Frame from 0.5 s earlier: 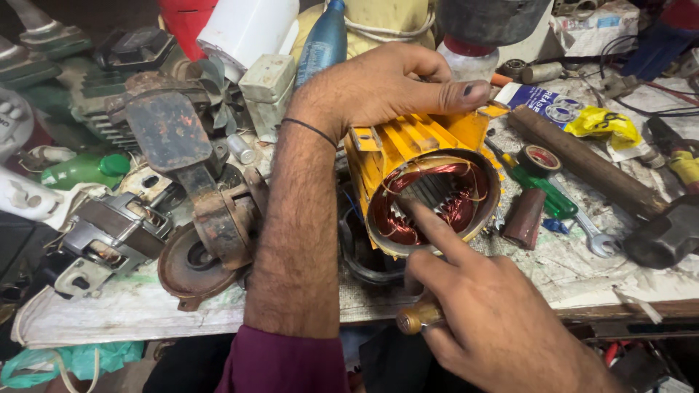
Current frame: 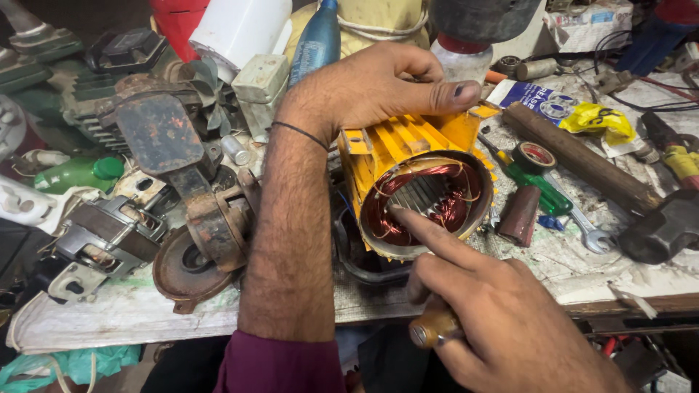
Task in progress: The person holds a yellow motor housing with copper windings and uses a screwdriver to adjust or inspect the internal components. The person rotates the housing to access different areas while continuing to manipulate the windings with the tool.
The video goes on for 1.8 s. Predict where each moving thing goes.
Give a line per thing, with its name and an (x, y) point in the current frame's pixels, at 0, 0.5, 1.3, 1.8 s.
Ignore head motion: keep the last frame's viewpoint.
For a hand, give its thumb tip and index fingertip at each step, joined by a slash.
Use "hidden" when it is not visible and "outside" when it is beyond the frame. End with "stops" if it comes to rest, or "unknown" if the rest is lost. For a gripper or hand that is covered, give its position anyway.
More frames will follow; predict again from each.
screwdriver with amber handle: (434, 325) (447, 317) (427, 311) (423, 317)
left hand: (467, 100)/(433, 110) (475, 99)/(433, 111) (473, 107)/(439, 112) (486, 126)/(446, 108)
right hand: (448, 338)/(434, 295) (452, 329)/(440, 291) (436, 322)/(418, 277) (435, 331)/(419, 282)

